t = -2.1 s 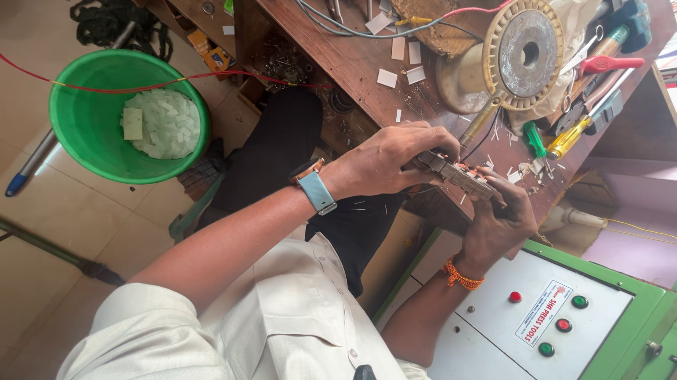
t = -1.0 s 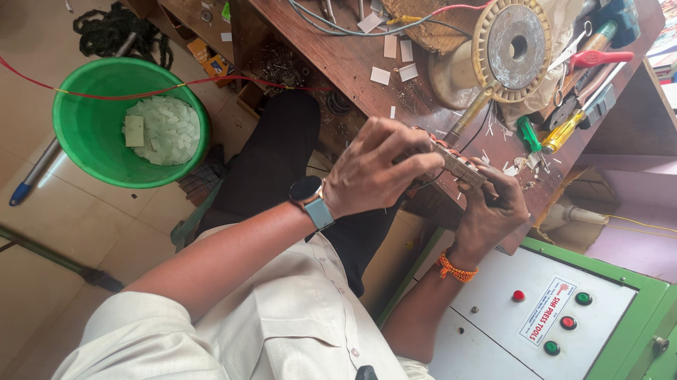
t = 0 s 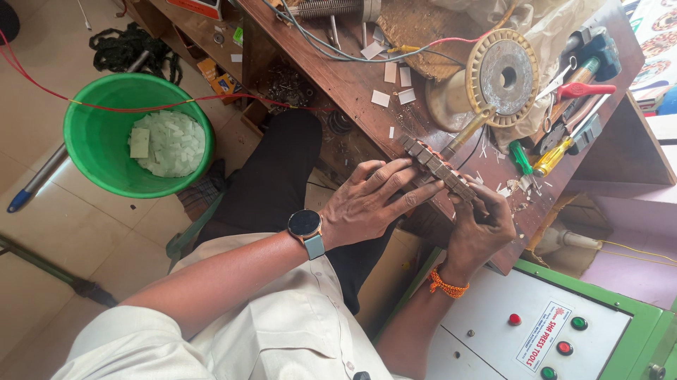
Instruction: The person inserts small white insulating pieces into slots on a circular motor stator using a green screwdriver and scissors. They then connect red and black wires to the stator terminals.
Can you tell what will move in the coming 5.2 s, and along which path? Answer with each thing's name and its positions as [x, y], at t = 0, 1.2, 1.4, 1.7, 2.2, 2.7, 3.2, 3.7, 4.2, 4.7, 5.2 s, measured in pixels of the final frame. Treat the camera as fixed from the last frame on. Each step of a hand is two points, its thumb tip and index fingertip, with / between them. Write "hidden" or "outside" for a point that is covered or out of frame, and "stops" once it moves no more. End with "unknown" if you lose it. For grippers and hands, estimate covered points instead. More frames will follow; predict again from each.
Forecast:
circular motor stator with shaft: [440, 169] [445, 182] [445, 183] [445, 179] [441, 175] [442, 176] [467, 190] [471, 199] [472, 201] [473, 209] [479, 189]
green-handled screwdriver: [523, 163] [523, 163] [523, 163] [523, 163] [523, 163] [523, 163] [523, 163] [530, 168] [619, 253] [545, 280] [523, 254]
left hand: [409, 205]/[441, 185] [429, 187]/[450, 162] [429, 187]/[453, 162] [430, 186]/[451, 159] [422, 180]/[442, 158] [428, 187]/[455, 152] [454, 195]/[474, 173] [458, 209]/[481, 184] [463, 210]/[485, 187] [478, 219]/[501, 205] [465, 195]/[490, 170]
right hand: [453, 190]/[472, 187] [468, 198]/[483, 183] [466, 199]/[480, 184] [464, 199]/[478, 182] [463, 199]/[472, 185] [462, 200]/[476, 187] [482, 202]/[500, 189] [523, 173]/[538, 157] [608, 245]/[626, 242] [539, 288]/[554, 264] [503, 218]/[523, 228]

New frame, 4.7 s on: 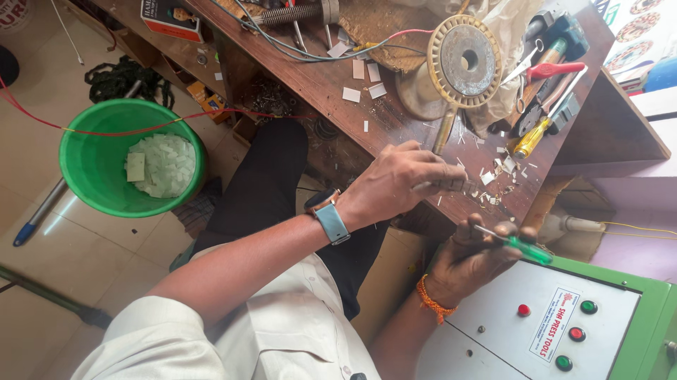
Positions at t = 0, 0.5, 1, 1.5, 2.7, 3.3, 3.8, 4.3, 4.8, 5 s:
circular motor stator with shaft: [439, 182] [443, 162] [442, 164] [439, 161] [441, 164] [434, 176] [428, 211] [430, 215] stops
green-handled screwdriver: [518, 246] [492, 221] [474, 223] [460, 222] [451, 221] [470, 241] [510, 203] [503, 196] [532, 185] [506, 191]
left hand: [445, 192]/[464, 174] [431, 170]/[450, 142] [434, 178]/[464, 146] [431, 172]/[453, 144] [433, 171]/[461, 144] [427, 187]/[453, 162] [413, 216]/[426, 196] [417, 219]/[438, 202] stops
right hand: [514, 255]/[527, 231] [469, 188]/[492, 197] [467, 195]/[478, 204] [453, 186]/[468, 201] [447, 186]/[464, 201] [445, 198]/[470, 205] [472, 199]/[494, 187] [471, 199]/[482, 198] [507, 190]/[515, 181] [472, 200]/[486, 190]

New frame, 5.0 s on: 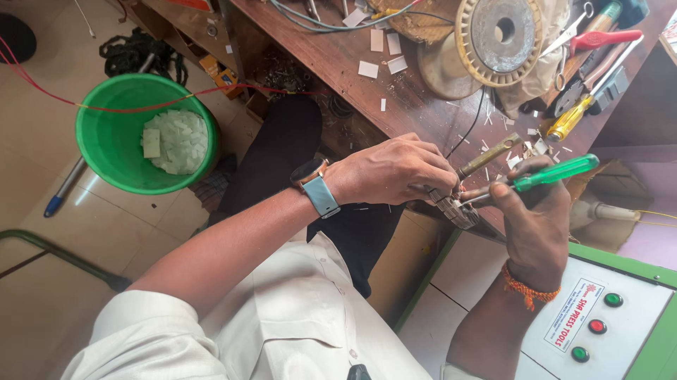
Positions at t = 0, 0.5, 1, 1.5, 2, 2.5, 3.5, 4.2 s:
circular motor stator with shaft: [450, 204] [445, 214] [456, 204] [448, 200] [457, 192] [452, 199] [455, 186] [458, 171]
green-handled screwdriver: [537, 178] [532, 195] [532, 225] [502, 156] [475, 114] stops
left hand: [428, 205]/[456, 191] [429, 213]/[459, 206] [441, 206]/[456, 193] [425, 205]/[445, 187] [442, 194]/[458, 174] [437, 203]/[454, 184] [443, 194]/[464, 170] [451, 181]/[459, 157]
right hand: [497, 186]/[513, 176] [489, 198]/[511, 190] [491, 228]/[496, 221] [491, 170]/[495, 163] [460, 217]/[486, 186] [453, 218]/[469, 192] [462, 205]/[479, 187] [472, 178]/[481, 177]

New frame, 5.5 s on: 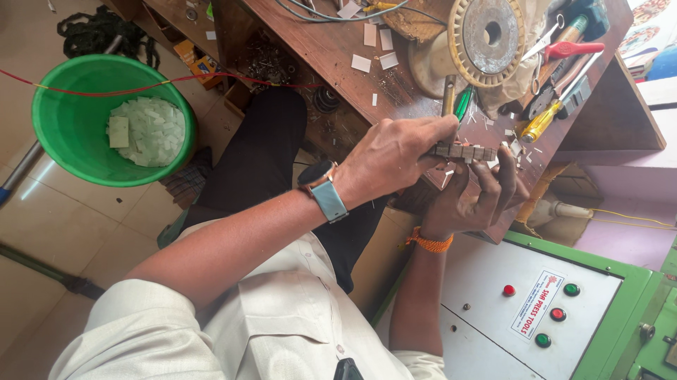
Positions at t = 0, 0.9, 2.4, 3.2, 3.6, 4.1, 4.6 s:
circular motor stator with shaft: [457, 153] [457, 156] [465, 155] [460, 156] [458, 161] [462, 153] [445, 139]
left hand: [444, 161]/[447, 134] [440, 161]/[447, 136] [453, 165]/[475, 128] [452, 154]/[485, 126] [443, 161]/[482, 136] [452, 166]/[482, 132] [424, 151]/[449, 117]
right hand: [461, 158]/[474, 164] [517, 315]/[530, 309] [471, 160]/[471, 159] [459, 157]/[466, 160] [461, 166]/[474, 143] [461, 157]/[455, 148] [444, 148]/[449, 134]

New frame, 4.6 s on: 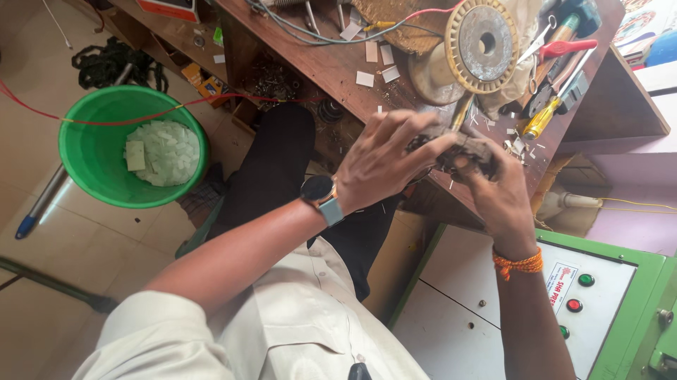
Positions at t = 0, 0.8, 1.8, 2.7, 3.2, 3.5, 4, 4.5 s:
circular motor stator with shaft: [453, 150] [455, 146] [456, 152] [457, 168] [460, 165] [469, 159] [471, 162] [474, 162]
left hand: [433, 162]/[455, 131] [419, 156]/[442, 144] [413, 161]/[435, 142] [436, 165]/[460, 151] [446, 158]/[474, 139] [454, 161]/[478, 138] [460, 165]/[479, 140] [455, 158]/[487, 138]
right hand: [452, 158]/[455, 144] [449, 156]/[466, 136] [450, 162]/[462, 140] [458, 179]/[461, 152] [461, 190]/[489, 161] [493, 369]/[510, 371] [520, 241]/[516, 230] [381, 216]/[382, 192]

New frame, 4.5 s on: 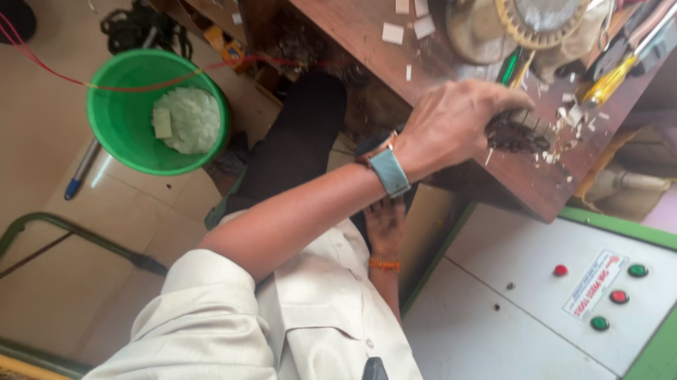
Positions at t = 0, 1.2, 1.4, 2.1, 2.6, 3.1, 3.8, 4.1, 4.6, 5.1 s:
circular motor stator with shaft: [514, 131] [512, 123] [510, 104] [502, 99] stops
small white insulating piece: hidden hidden hidden [545, 151] [545, 151] [545, 151] [490, 223] [467, 215] [473, 208] [475, 237]
left hand: [492, 127]/[533, 102] [481, 109]/[538, 86] [500, 102]/[544, 60] [477, 43]/[470, 42] [406, 83]/[400, 81] [420, 191]/[414, 186] [463, 230]/[473, 207] [459, 217]/[460, 205] [464, 209]/[472, 201] [471, 238]/[474, 225]
right hand: [402, 190]/[405, 164] [585, 166]/[583, 162] [546, 137]/[557, 125] [560, 150]/[564, 149] [505, 197]/[543, 162] [491, 186]/[549, 144] [501, 217]/[507, 202] [465, 220]/[468, 214] [517, 221]/[507, 208] outside

